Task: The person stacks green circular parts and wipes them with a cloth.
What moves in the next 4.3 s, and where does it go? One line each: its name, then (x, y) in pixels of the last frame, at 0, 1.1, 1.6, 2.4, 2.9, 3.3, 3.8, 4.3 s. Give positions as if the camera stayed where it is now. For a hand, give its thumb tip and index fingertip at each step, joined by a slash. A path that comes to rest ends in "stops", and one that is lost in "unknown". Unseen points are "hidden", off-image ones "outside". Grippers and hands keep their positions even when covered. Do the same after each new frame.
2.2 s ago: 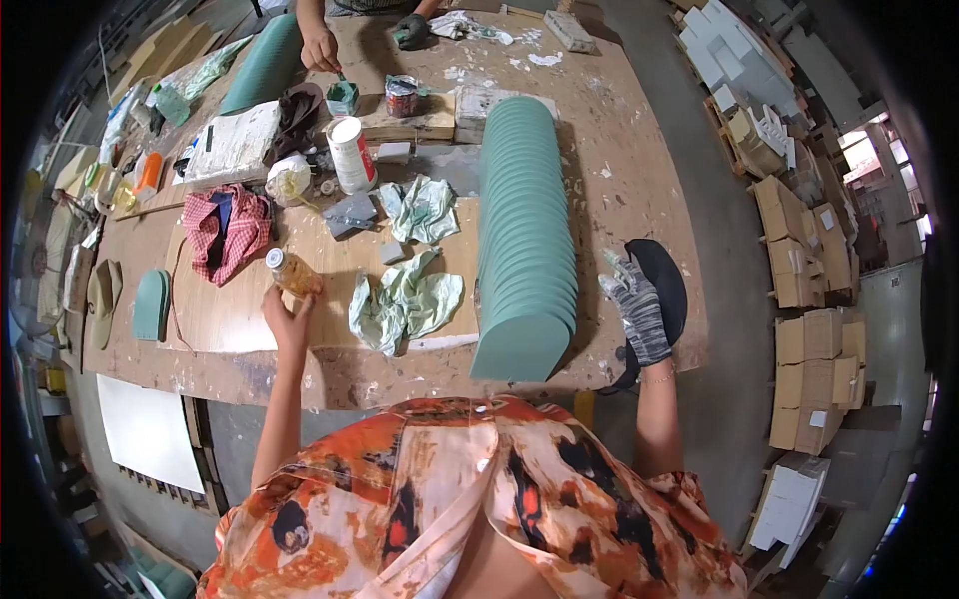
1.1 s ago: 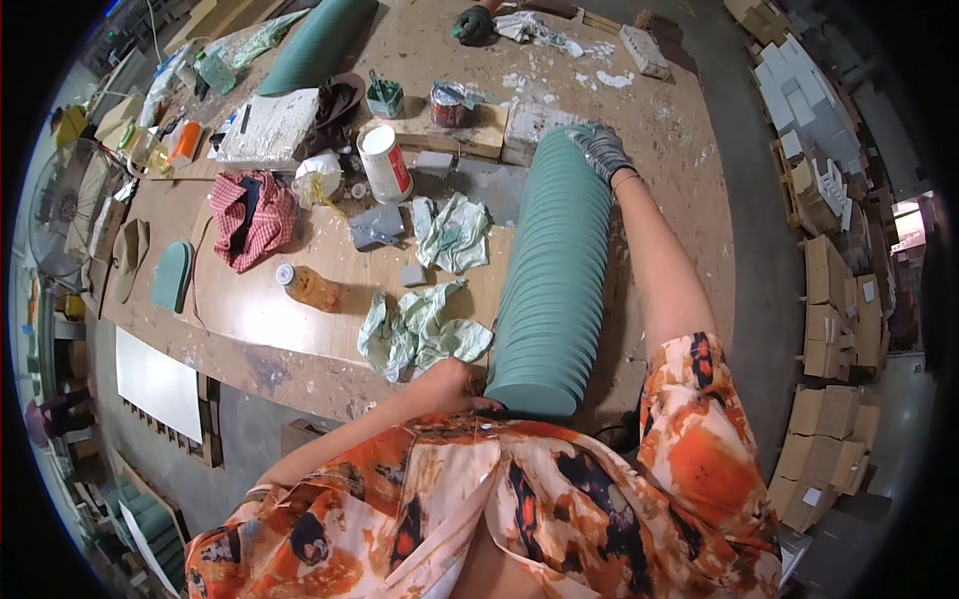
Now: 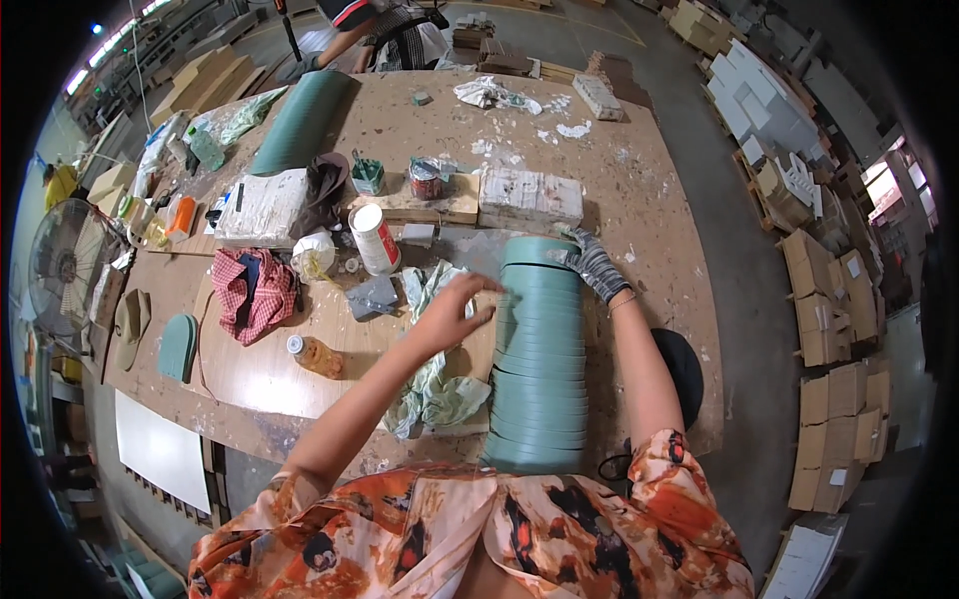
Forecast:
bunch of green rounded parts: (539, 252) (551, 226) (543, 187) (523, 219) (531, 221) (537, 223) (515, 214) (515, 214)
bunch of green rounded parts: hidden hidden hidden hidden hidden (549, 272) (544, 258) (594, 268)
left hand: (489, 314)/(499, 290) (504, 199)/(529, 232) (508, 213)/(513, 210) (518, 237)/(492, 197) (523, 244)/(497, 203) (526, 242)/(487, 211) (539, 262)/(544, 238) (575, 285)/(584, 250)
right hand: (550, 258)/(558, 230) (582, 230)/(566, 195) (564, 194)/(583, 175) (539, 221)/(547, 185) (546, 228)/(567, 189) (556, 238)/(579, 208) (571, 290)/(588, 270) (629, 254)/(606, 259)

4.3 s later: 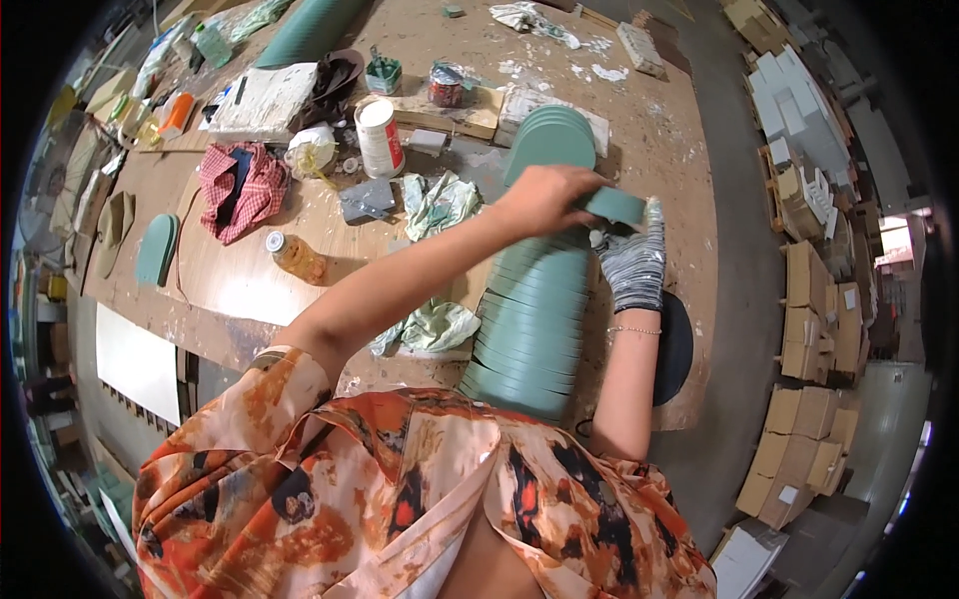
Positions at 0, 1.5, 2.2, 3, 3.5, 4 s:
bunch of green rounded parts: (611, 208) (559, 164) (541, 163) stops
bunch of green rounded parts: hidden (553, 219) (553, 219) (548, 214) (543, 215) (517, 202)
left hand: (590, 220)/(606, 186) (542, 190)/(521, 147) (471, 224)/(477, 199) (457, 241)/(461, 222) (460, 183)/(504, 210) (479, 204)/(494, 199)
right hand: (650, 203)/(624, 203) (567, 185)/(599, 161) (575, 236)/(579, 211) (555, 231)/(579, 189) (587, 231)/(588, 181) (577, 213)/(577, 201)

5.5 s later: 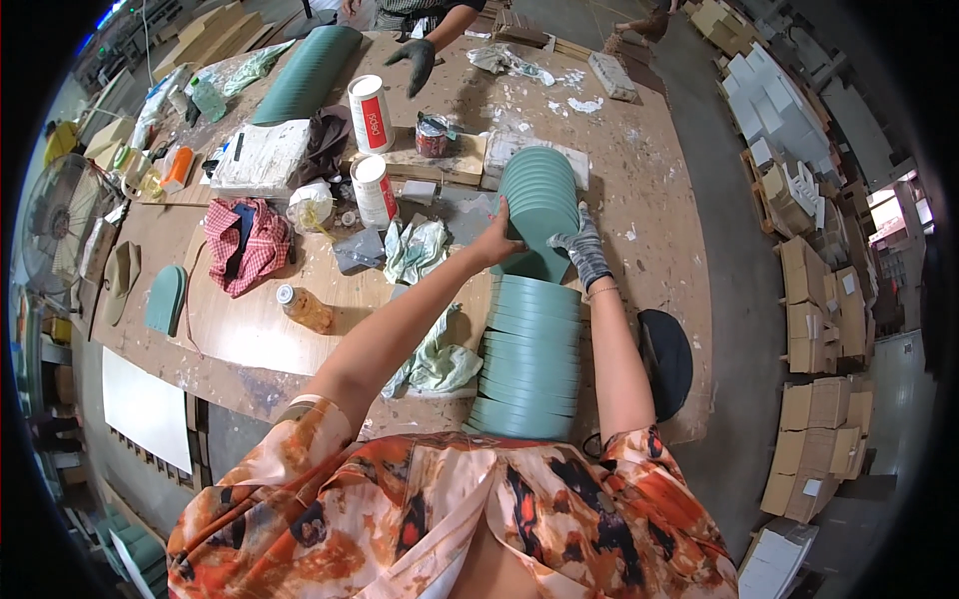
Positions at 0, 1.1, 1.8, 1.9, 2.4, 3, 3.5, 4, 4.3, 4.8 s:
bunch of green rounded parts: (536, 289) (536, 289) (528, 274) (529, 267) (471, 320) (528, 236) (524, 264) (533, 263) (534, 268) (525, 249)
bunch of green rounded parts: hidden hidden hidden hidden hidden hidden hidden (530, 324) (530, 324) (530, 304)
left hand: (526, 250)/(496, 195) (384, 346)/(387, 319) (432, 325)/(449, 315) (430, 315)/(462, 322) (421, 320)/(447, 330) (432, 270)/(417, 231) (488, 265)/(463, 229) (520, 279)/(487, 223) (519, 282)/(488, 222) (508, 334)/(490, 284)
right hand: (539, 241)/(578, 201) (545, 316)/(551, 282) (544, 294)/(552, 254) (547, 291)/(554, 255) (545, 304)/(541, 270) (541, 264)/(564, 205) (533, 277)/(545, 226) (530, 272)/(574, 235) (544, 274)/(584, 239) (554, 316)/(557, 289)

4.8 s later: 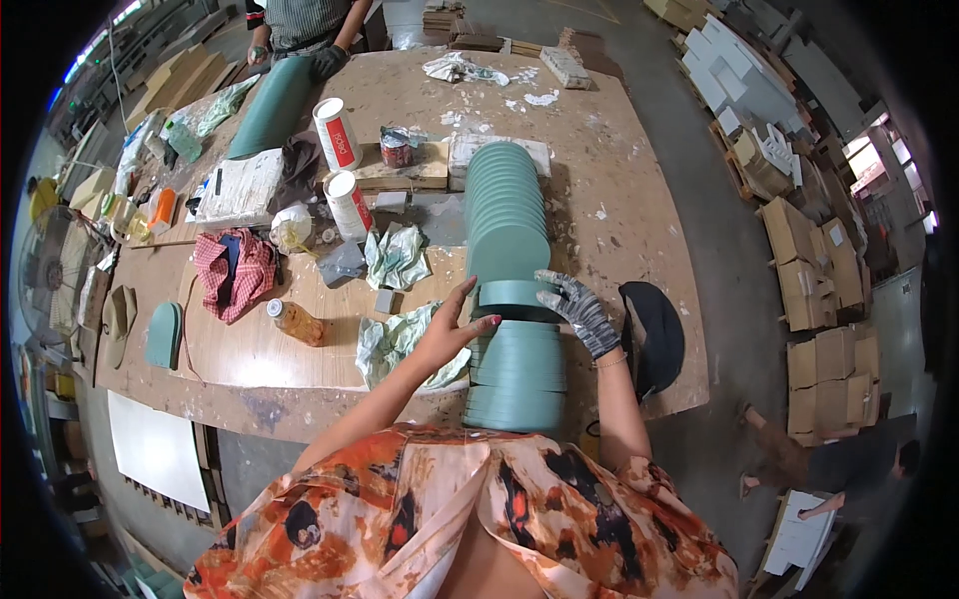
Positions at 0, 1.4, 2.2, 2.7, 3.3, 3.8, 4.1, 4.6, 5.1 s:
bunch of green rounded parts: (517, 297) (531, 291) (506, 281) (519, 281) (512, 274) stops
bunch of green rounded parts: hidden hidden hidden (525, 339) (525, 339) (511, 322) (515, 321) (518, 324) (486, 332)
left hand: (496, 324)/(475, 279) (480, 274)/(500, 288) (469, 305)/(456, 271) (493, 295)/(462, 249) (493, 301)/(460, 253) (433, 360)/(422, 327) (438, 359)/(429, 325) (449, 350)/(451, 327) (431, 292)/(468, 317)
right hand: (540, 303)/(540, 277) (553, 306)/(549, 300) (516, 288)/(507, 249) (527, 272)/(563, 222) (534, 288)/(575, 241) (539, 328)/(541, 300) (534, 338)/(537, 295) (533, 344)/(536, 309) (514, 363)/(507, 338)

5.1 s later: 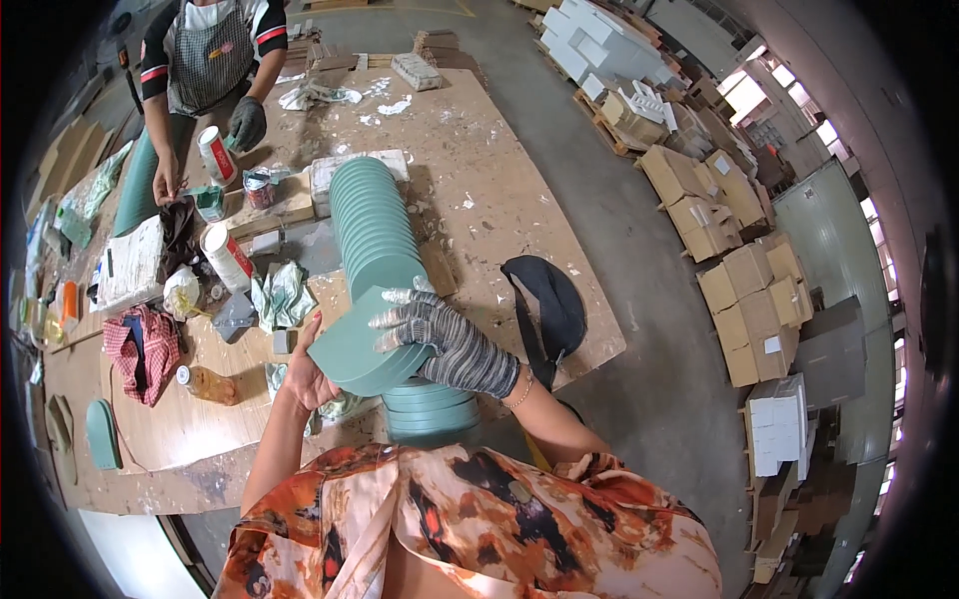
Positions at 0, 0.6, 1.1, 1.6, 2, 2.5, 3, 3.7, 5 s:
bunch of green rounded parts: (372, 343) (382, 306) (383, 318) (385, 310) (400, 311) stops
bunch of green rounded parts: hidden hidden hidden hidden (425, 361) (425, 361) (420, 361) (393, 361) (378, 302)
left hand: (314, 321)/(355, 335) (357, 355)/(365, 337) (356, 381)/(338, 352) (370, 346)/(336, 309) (391, 333)/(347, 302) (391, 334)/(346, 303) (326, 369)/(322, 347) (369, 386)/(361, 357) (352, 349)/(350, 322)
right hand: (402, 364)/(386, 342) (410, 308)/(426, 264) (401, 328)/(387, 292) (399, 301)/(382, 259) (407, 316)/(432, 277) (414, 324)/(440, 268) (436, 372)/(426, 338) (411, 379)/(404, 342) (418, 309)/(420, 290)

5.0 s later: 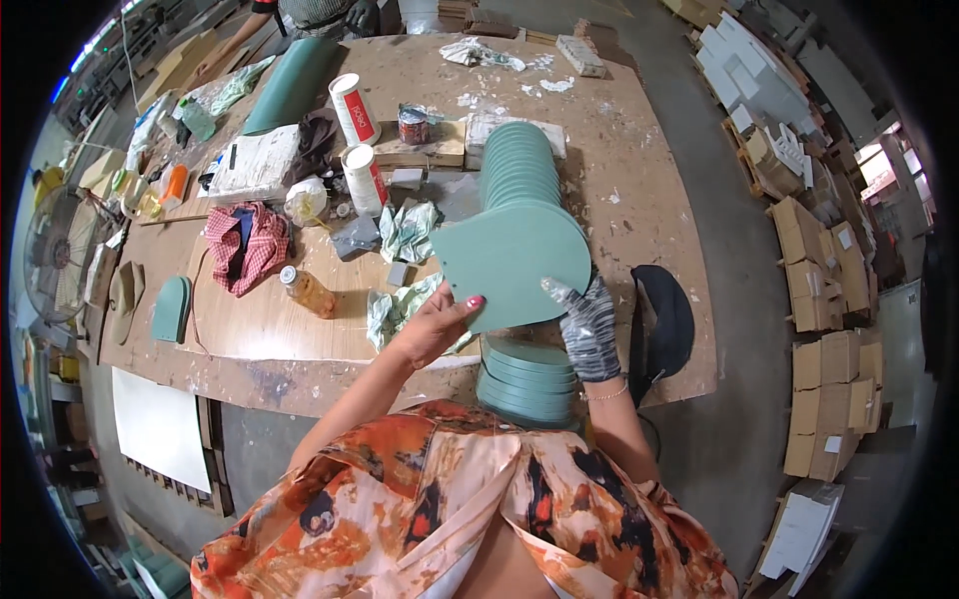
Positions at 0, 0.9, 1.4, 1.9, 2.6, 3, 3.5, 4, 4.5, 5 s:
bunch of green rounded parts: (511, 267) (512, 301) (505, 287) (507, 286) (528, 291) (528, 291) (528, 291) (528, 291) hidden hidden
bunch of green rounded parts: hidden hidden (505, 345) (505, 345) (502, 349) (511, 336) (530, 348) (545, 350) (481, 316) (492, 312)
left hand: (474, 304)/(478, 278) (433, 309)/(438, 271) (479, 306)/(473, 276) (487, 306)/(475, 274) (493, 359)/(513, 314) (513, 375)/(523, 316) (513, 362)/(533, 320) (484, 300)/(510, 302) (458, 312)/(473, 313) (452, 337)/(450, 304)
right hand: (554, 285)/(558, 268) (518, 296)/(523, 257) (512, 294)/(560, 257) (513, 300)/(559, 259) (524, 380)/(530, 340) (530, 355)/(547, 320) (534, 368)/(552, 326) (561, 367)/(569, 339) (590, 312)/(591, 279) (528, 342)/(547, 289)

